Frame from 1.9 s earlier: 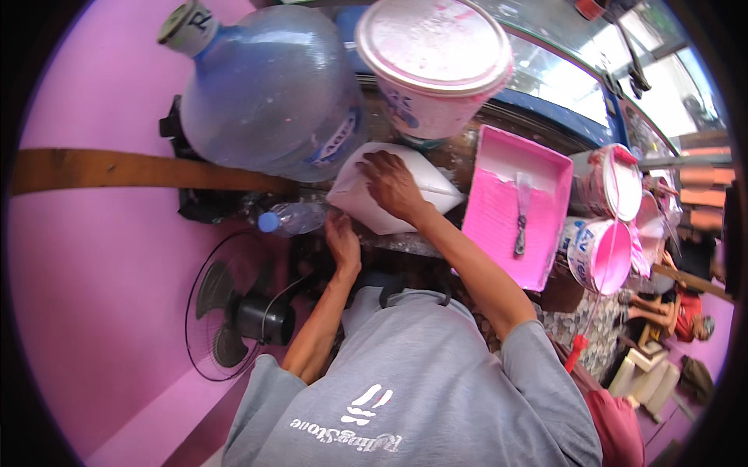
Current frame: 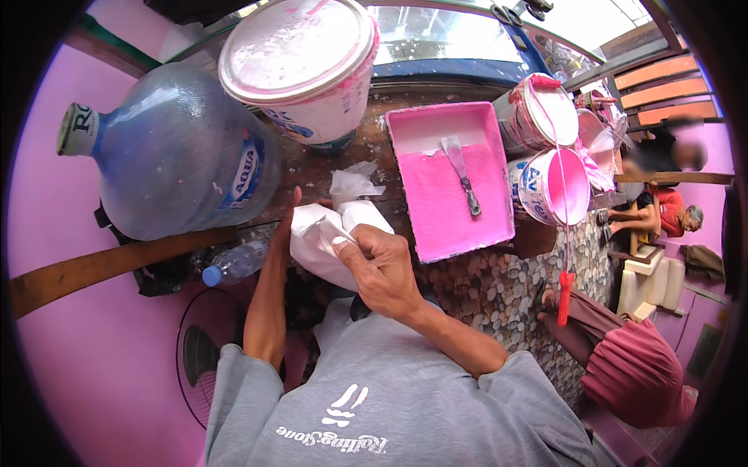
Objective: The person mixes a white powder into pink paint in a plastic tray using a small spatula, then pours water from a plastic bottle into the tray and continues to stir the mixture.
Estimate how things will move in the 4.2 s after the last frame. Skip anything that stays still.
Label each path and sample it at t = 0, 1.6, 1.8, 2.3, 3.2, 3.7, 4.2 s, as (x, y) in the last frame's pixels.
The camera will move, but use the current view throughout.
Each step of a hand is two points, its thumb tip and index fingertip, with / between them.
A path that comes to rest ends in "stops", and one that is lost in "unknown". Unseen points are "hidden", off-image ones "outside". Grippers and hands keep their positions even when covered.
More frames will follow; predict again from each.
white plastic bag of powder: (334, 243) (469, 225) (467, 217) (476, 209) (494, 201) (457, 210) (471, 190)
left hand: (293, 194)/(334, 195) (454, 195)/(491, 210) (450, 191)/(490, 206) (460, 178)/(501, 194) (479, 169)/(520, 189) (432, 185)/(481, 202) (437, 154)/(490, 173)
right hand: (339, 240)/(352, 254) (466, 147)/(468, 158) (462, 142)/(464, 153) (471, 138)/(472, 146) (492, 131)/(493, 139) (449, 136)/(455, 147) (507, 129)/(512, 147)

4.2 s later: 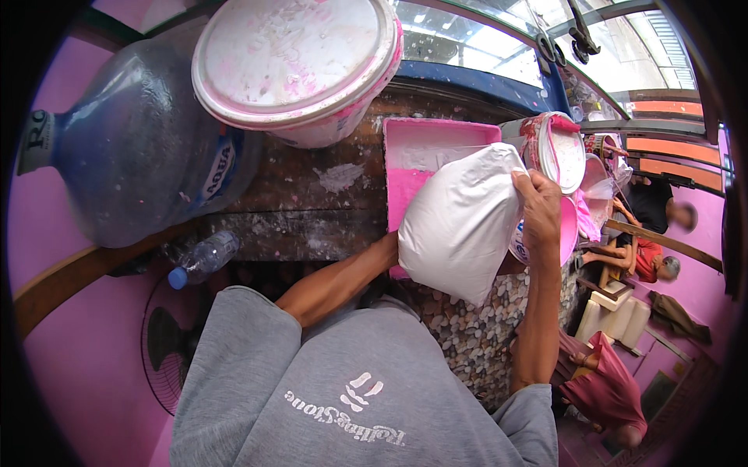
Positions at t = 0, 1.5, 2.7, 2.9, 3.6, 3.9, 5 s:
white plastic bag of powder: (458, 224) (275, 190) (297, 187) stops
small metal spatula: hidden (425, 213) (455, 208) (461, 205) (468, 201) (463, 200) (459, 199)
left hand: (431, 179)/(482, 207) (249, 193)/(263, 177) (386, 222)/(386, 217) (395, 219)/(395, 212) (394, 211)/(402, 210) (388, 203)/(405, 204) (388, 199)/(405, 201)
right hand: (514, 173)/(514, 194) (274, 182)/(291, 193) (442, 227)/(455, 222) (443, 213)/(449, 212) (460, 206)/(459, 199) (460, 205)/(460, 200) (444, 202)/(445, 196)

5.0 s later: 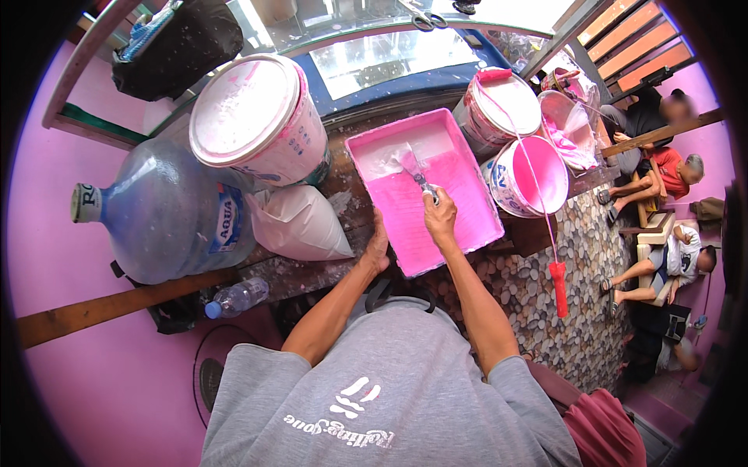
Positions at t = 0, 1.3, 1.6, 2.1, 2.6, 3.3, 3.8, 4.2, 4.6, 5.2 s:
small metal spatula: (418, 177) (432, 176) (447, 177) (448, 170) (439, 171) (450, 173) (425, 181) (396, 180) (388, 182) (445, 172)
left hand: (375, 209)/(398, 208) (375, 211)/(396, 211) (365, 214)/(386, 213) stops
right hand: (424, 193)/(425, 189) (447, 191)/(448, 189) (453, 190)/(455, 187) (449, 188)/(451, 185) (446, 184)/(448, 182) (455, 185)/(458, 183) (433, 197)/(435, 193) (403, 199)/(404, 197) (405, 197)/(408, 195) (447, 193)/(450, 189)

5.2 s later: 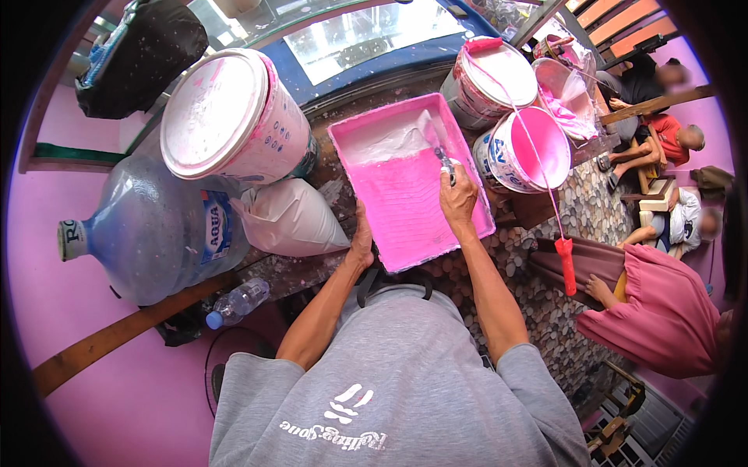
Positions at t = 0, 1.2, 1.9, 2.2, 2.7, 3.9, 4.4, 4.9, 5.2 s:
small metal spatula: (439, 152) (401, 166) (398, 162) (403, 160) (431, 169) stops
small clear plastic water bottle: (241, 301) (241, 301) (241, 301) (241, 301) (241, 301) (243, 301) (328, 292) (388, 253) (390, 239)
blue bottle cap: (214, 319) (214, 319) (214, 319) (214, 319) (214, 319) (218, 319) (307, 320) (375, 271) (364, 238)
left hand: (358, 200)/(382, 198) (359, 200)/(388, 198) (360, 199)/(388, 198) (359, 202)/(378, 197) (361, 206)/(383, 205) (229, 309)/(215, 309) (324, 307)/(303, 300) (374, 279)/(368, 246) (379, 227)/(350, 235)
right hand: (443, 172)/(447, 168) (419, 178)/(420, 173) (406, 179)/(407, 175) (419, 181)/(418, 176) (447, 192)/(458, 185) (386, 248)/(390, 243) (339, 306)/(315, 257) (386, 274)/(383, 232) (388, 260)/(394, 221)

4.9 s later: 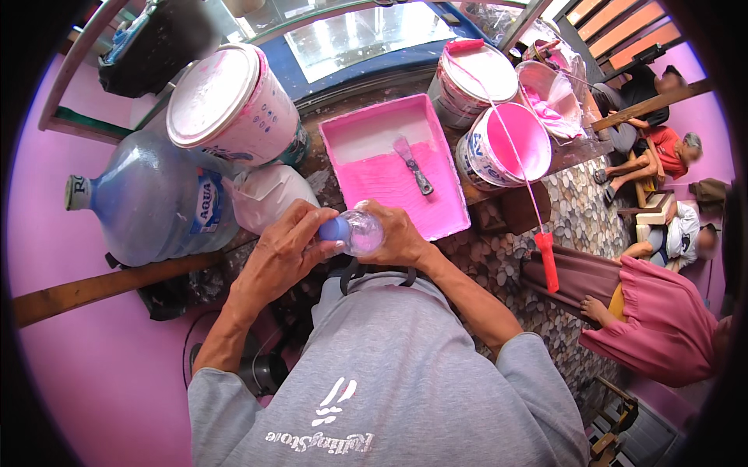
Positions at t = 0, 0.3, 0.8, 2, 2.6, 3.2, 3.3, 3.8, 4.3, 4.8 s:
small clear plastic water bottle: (360, 232) (364, 221) (379, 210) (421, 174) (423, 172) (343, 215) (330, 227) (283, 264) (282, 274) (247, 283)
blue bottle cap: (332, 230) (331, 205) (340, 195) (320, 239) (325, 230) (289, 205) (278, 220) (236, 268) (236, 283) (217, 288)
left hand: (337, 245)/(333, 213) (346, 200)/(322, 209) (353, 190)/(338, 175) (327, 239)/(320, 242) (332, 233)/(326, 233) (294, 211)/(294, 199) (281, 224)/(282, 213) (238, 270)/(231, 261) (242, 288)/(234, 270) (221, 295)/(214, 278)
right hand: (358, 253)/(356, 212) (360, 240)/(367, 202) (367, 226)/(381, 193) (401, 180)/(421, 165) (403, 178)/(423, 170) (336, 233)/(339, 199) (327, 244)/(326, 208) (286, 277)/(278, 247) (286, 286)/(272, 256) (262, 298)/(246, 262)

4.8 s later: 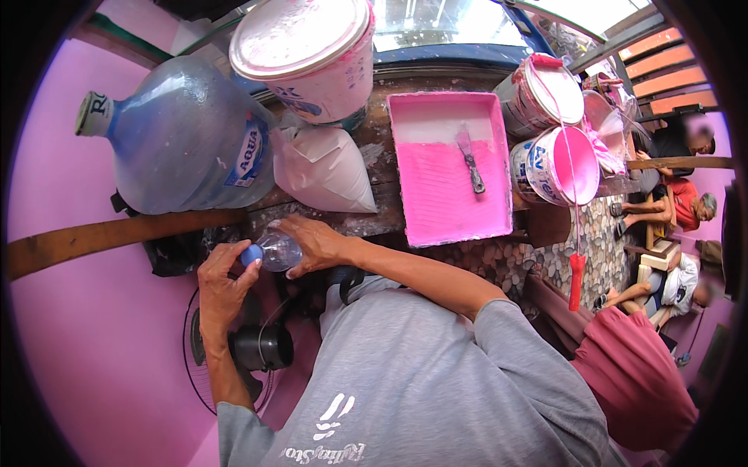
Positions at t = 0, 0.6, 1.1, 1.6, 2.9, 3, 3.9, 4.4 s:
small metal spatula: (470, 160) (469, 160) (469, 151) (475, 154) (486, 147) (474, 146) (486, 145) (459, 145)
small clear plastic water bottle: (278, 251) (258, 227) stops
blue bottle cap: (250, 255) (224, 232) (227, 227) stops
left hand: (254, 263)/(249, 242) (228, 234)/(220, 221) (382, 216)/(374, 212) (413, 196)/(401, 209) (408, 185)/(415, 198) stops
right hand: (294, 270)/(282, 228) (468, 184)/(482, 179) (469, 162)/(472, 167) (479, 172)/(480, 173) (487, 159)/(490, 160) (484, 160)/(484, 162) (486, 155)/(489, 155) (465, 159)/(466, 161)

